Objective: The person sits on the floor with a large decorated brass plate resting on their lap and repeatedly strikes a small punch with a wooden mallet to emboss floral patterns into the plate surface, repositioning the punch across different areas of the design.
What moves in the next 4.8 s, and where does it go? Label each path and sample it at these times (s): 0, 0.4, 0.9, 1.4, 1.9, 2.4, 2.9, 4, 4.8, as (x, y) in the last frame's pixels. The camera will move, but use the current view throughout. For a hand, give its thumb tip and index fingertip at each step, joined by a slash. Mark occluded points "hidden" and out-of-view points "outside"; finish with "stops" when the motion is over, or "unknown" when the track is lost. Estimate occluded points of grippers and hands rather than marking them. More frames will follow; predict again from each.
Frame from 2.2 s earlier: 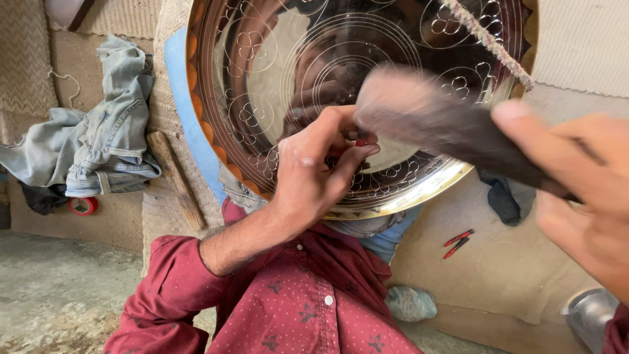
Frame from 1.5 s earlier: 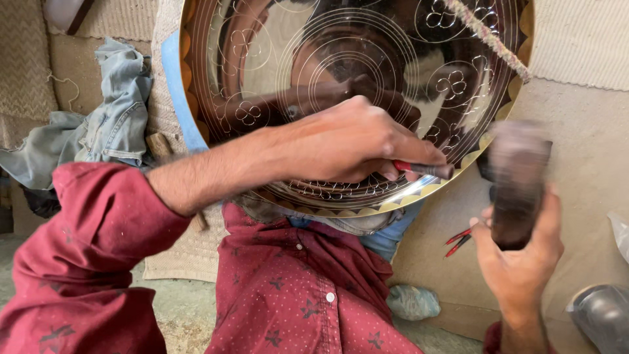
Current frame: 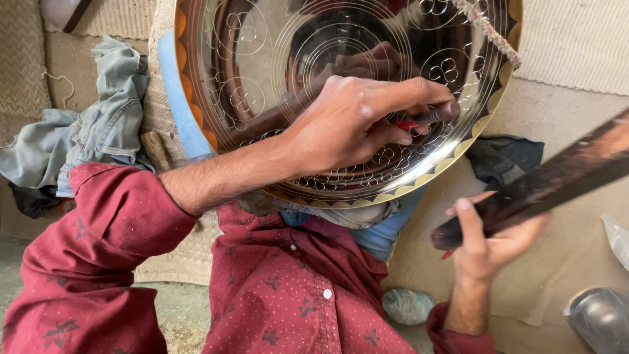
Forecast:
dark wooden mallet: (545, 182) (582, 231) (592, 175) (545, 146) (569, 170) (489, 195) (502, 249) (367, 329) (570, 204)
metal punch with red tape: (425, 118) (425, 114) (428, 121) (428, 131) (431, 142) (424, 165) (430, 138) (377, 102) (430, 106)
left hand: (410, 141)/(449, 93) (409, 138)/(444, 88) (411, 146)/(451, 104) (402, 151)/(452, 113) (407, 155)/(463, 121) (393, 175)/(457, 156) (400, 143)/(466, 125) (371, 115)/(406, 81) (413, 132)/(455, 81)
right hand: (465, 202)/(538, 185) (533, 203)/(623, 194) (527, 192)/(581, 174) (498, 202)/(573, 156) (490, 203)/(593, 152) (459, 226)/(525, 204) (430, 238)/(500, 229) (425, 303)/(494, 316) (472, 212)/(554, 199)

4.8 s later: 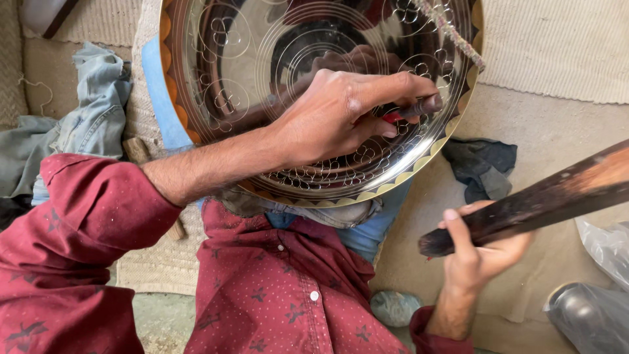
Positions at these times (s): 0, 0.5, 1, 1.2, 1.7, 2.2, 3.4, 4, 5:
dark wooden mallet: (541, 202) (574, 237) (538, 149) (528, 168) (472, 164) (540, 108) (501, 221) (476, 238) (452, 117)
metal punch with red tape: (409, 110) (408, 109) (416, 126) (417, 138) (412, 142) (377, 110) (410, 172) (403, 180) (371, 118)
left hand: (394, 135)/(430, 86) (393, 128)/(426, 83) (391, 142)/(438, 103) (391, 156)/(449, 121) (389, 156)/(443, 125) (364, 127)/(382, 89) (378, 174)/(438, 169) (376, 184)/(424, 191) (350, 132)/(378, 94)
right hand: (453, 211)/(527, 197) (544, 209)/(560, 221) (484, 203)/(551, 161) (464, 212)/(521, 182) (453, 210)/(501, 182) (501, 182)/(541, 113) (428, 227)/(481, 214) (422, 229)/(490, 243) (494, 175)/(534, 118)

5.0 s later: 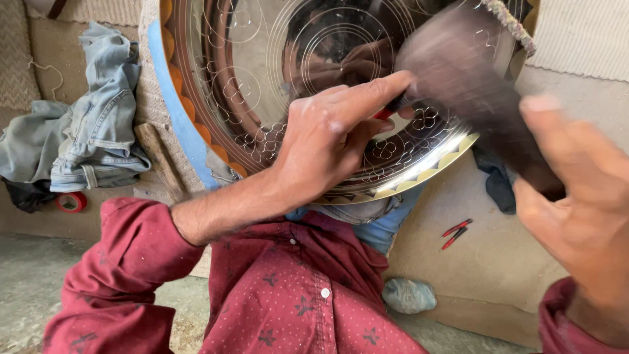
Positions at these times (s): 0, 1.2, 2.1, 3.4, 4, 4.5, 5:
dark wooden mallet: (482, 103) (487, 188) (503, 253) (480, 105) (558, 123) (551, 162) (494, 137)
metal punch with red tape: (393, 105) (425, 156) (415, 186) (379, 108) (374, 97) (391, 106) (405, 121)
left hand: (369, 121)/(402, 79) (394, 168)/(457, 149) (387, 182)/(441, 201) (361, 124)/(381, 89) (379, 119)/(381, 73) (384, 129)/(397, 80) (395, 141)/(424, 94)
right hand: (525, 168)/(579, 106) (465, 219)/(529, 209) (436, 224)/(496, 238) (513, 164)/(555, 110) (476, 177)/(566, 152) (475, 192)/(543, 168) (524, 194)/(569, 156)

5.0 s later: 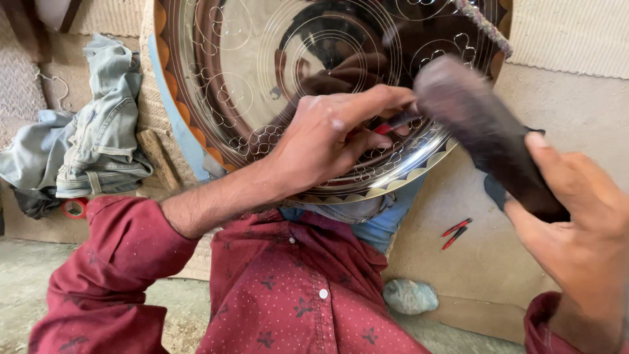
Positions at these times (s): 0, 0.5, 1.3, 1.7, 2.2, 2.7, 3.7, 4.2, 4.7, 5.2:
dark wooden mallet: (486, 136) (511, 207) (541, 197) (553, 145) (484, 129) (532, 187) (554, 214) (590, 165) (543, 92) (447, 105)
metal punch with red tape: (396, 121) (419, 170) (415, 140) (406, 132) (394, 121) (415, 150) (411, 139) (399, 122) (386, 126) (355, 119)
left hand: (388, 141)/(413, 94) (390, 175)/(453, 171) (397, 157)/(452, 119) (384, 149)/(423, 112) (384, 138)/(406, 101) (391, 162)/(446, 135) (388, 157)/(433, 117) (381, 140)/(415, 99) (370, 135)/(395, 94) (362, 136)/(353, 95)
right hand: (518, 191)/(560, 152) (451, 228)/(505, 211) (469, 216)/(562, 218) (484, 193)/(571, 159) (501, 183)/(543, 129) (481, 216)/(540, 200) (491, 209)/(600, 186) (540, 183)/(559, 174) (503, 174)/(542, 110) (526, 166)/(507, 94)

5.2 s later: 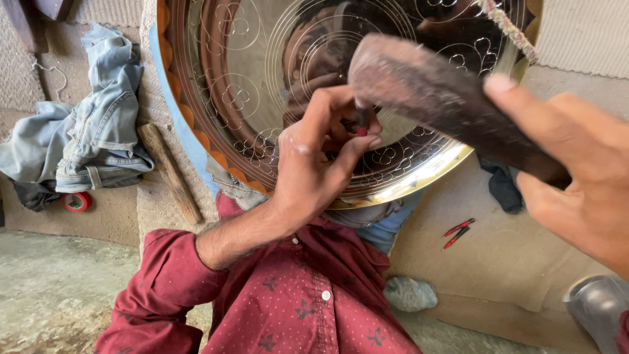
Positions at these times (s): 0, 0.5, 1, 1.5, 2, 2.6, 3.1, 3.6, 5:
dark wooden mallet: (457, 106) (478, 98) (543, 148) (471, 227) (496, 185) (477, 143) (468, 80) (618, 75) (497, 140)
metal punch with red tape: (363, 120) (380, 122) (416, 147) (417, 203) (409, 142) (391, 135) (353, 132) (367, 125) (399, 145)
left hand: (369, 137)/(362, 95) (378, 139)/(384, 104) (396, 164)/(436, 127) (384, 200)/(443, 212) (394, 163)/(428, 116) (375, 144)/(406, 100) (364, 149)/(347, 115) (376, 146)/(366, 104) (374, 161)/(412, 124)
right hand: (536, 172)/(522, 98) (540, 165)/(547, 93) (510, 206)/(572, 138) (454, 232)/(491, 229) (477, 216)/(529, 201) (521, 193)/(521, 134) (533, 147)/(489, 62) (553, 140)/(572, 124) (497, 196)/(544, 130)

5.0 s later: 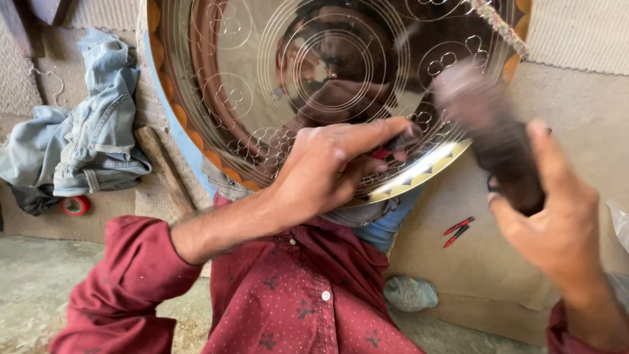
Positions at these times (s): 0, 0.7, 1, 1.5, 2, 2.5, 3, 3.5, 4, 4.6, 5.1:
dark wooden mallet: (493, 138) (443, 95) (481, 88) (489, 122) (520, 208) (466, 217) (487, 125) (460, 81) (506, 118) (521, 166) (513, 201)
metal punch with red tape: (395, 145) (357, 134) (377, 134) (400, 145) (416, 188) (410, 204) (383, 143) (355, 135) (397, 143) (414, 168) (412, 189)
left hand: (371, 161)/(408, 123) (363, 158)/(352, 116) (374, 158)/(376, 115) (393, 166)/(413, 125) (389, 197)/(446, 177) (384, 205)/(444, 203) (368, 165)/(392, 117) (359, 164)/(349, 117) (389, 173)/(407, 118) (392, 186)/(437, 147) (379, 197)/(441, 180)
right hand: (494, 194)/(540, 127) (507, 161)/(473, 72) (534, 142)/(535, 63) (513, 193)/(535, 124) (472, 231)/(547, 205) (461, 231)/(495, 223) (500, 193)/(527, 113) (527, 152)/(489, 56) (534, 176)/(552, 123) (478, 217)/(517, 168) (463, 231)/(501, 205)

